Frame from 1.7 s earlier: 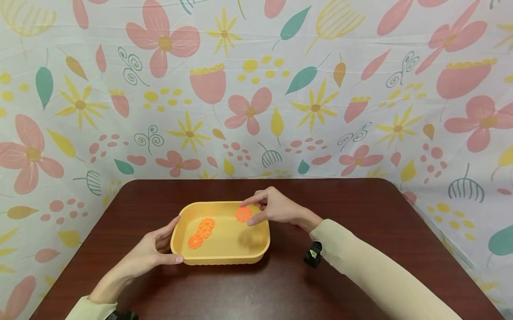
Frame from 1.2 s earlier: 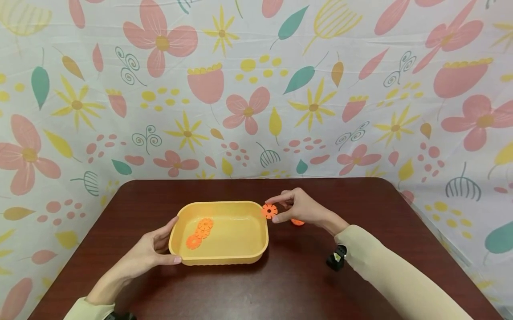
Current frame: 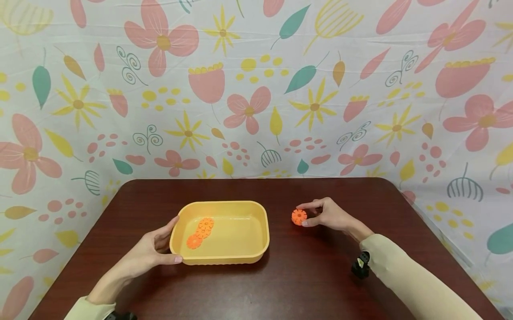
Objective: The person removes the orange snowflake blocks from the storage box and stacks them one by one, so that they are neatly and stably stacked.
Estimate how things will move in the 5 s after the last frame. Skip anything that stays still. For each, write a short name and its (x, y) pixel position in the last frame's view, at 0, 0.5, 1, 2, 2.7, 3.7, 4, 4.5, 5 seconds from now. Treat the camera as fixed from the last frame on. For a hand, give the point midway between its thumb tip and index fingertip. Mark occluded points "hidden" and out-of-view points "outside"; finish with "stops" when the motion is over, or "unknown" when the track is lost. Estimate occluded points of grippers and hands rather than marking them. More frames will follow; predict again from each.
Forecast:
right hand: (308, 216) (309, 219) (309, 219) (309, 219) (308, 215) (258, 209) (240, 213) (223, 225) (218, 227)

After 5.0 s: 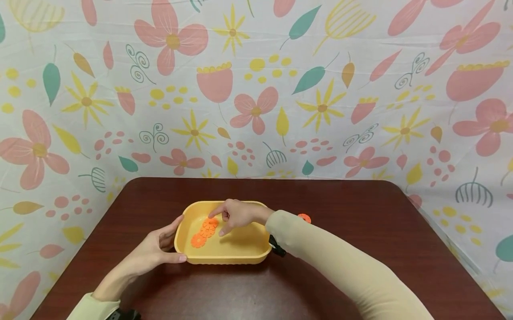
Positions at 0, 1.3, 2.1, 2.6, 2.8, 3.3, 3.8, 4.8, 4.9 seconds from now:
orange snowflake block: (211, 223) (211, 223) (217, 227) (220, 230) (221, 229) (223, 233) stops
right hand: (222, 227) (220, 227) (225, 234) (230, 231) (229, 232) (232, 234) (234, 236) stops

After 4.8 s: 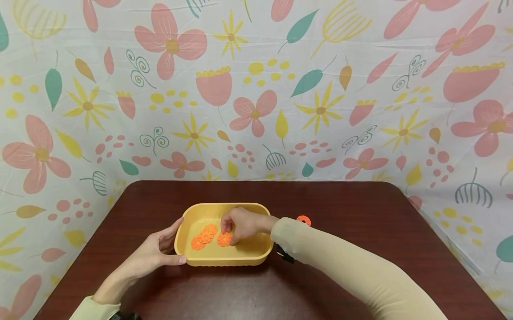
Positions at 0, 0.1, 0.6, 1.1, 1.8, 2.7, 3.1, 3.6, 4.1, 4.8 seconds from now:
orange snowflake block: (224, 239) (225, 239) (226, 238) (225, 237) (225, 239) (237, 220) (262, 211) (295, 212) (305, 217) (305, 219)
right hand: (236, 239) (236, 239) (235, 239) (235, 238) (234, 240) (245, 221) (270, 213) (303, 214) (314, 217) (314, 220)

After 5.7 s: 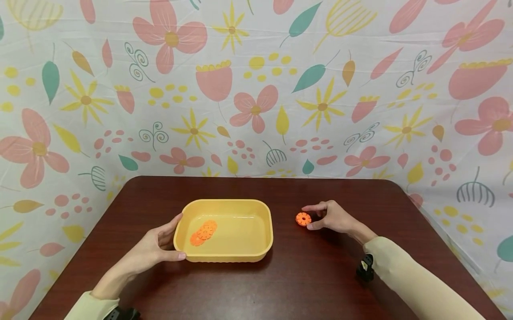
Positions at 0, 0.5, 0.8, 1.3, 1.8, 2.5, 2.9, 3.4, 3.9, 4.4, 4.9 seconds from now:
orange snowflake block: (204, 233) (204, 233) (204, 233) (204, 233) (204, 233) (205, 233) (215, 240) (219, 242) stops
right hand: (314, 218) (313, 215) (299, 211) (250, 223) (221, 231) (215, 238) (224, 241) stops

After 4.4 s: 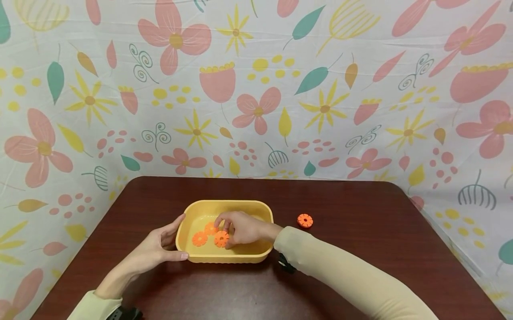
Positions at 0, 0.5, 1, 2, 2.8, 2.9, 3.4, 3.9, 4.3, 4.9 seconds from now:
orange snowflake block: (222, 239) (222, 239) (223, 235) (245, 223) (280, 216) (288, 216) (305, 217) (311, 219) (308, 219) (307, 219)
right hand: (230, 240) (229, 242) (230, 237) (252, 223) (288, 217) (295, 216) (312, 218) stops

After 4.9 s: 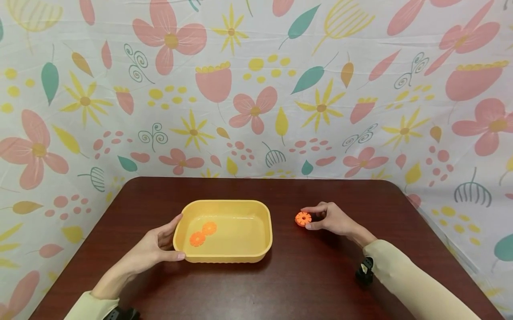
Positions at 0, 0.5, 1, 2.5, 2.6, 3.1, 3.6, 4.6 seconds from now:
right hand: (312, 218) (312, 219) (312, 219) (279, 210) (268, 212) (232, 230) (223, 230) (223, 236)

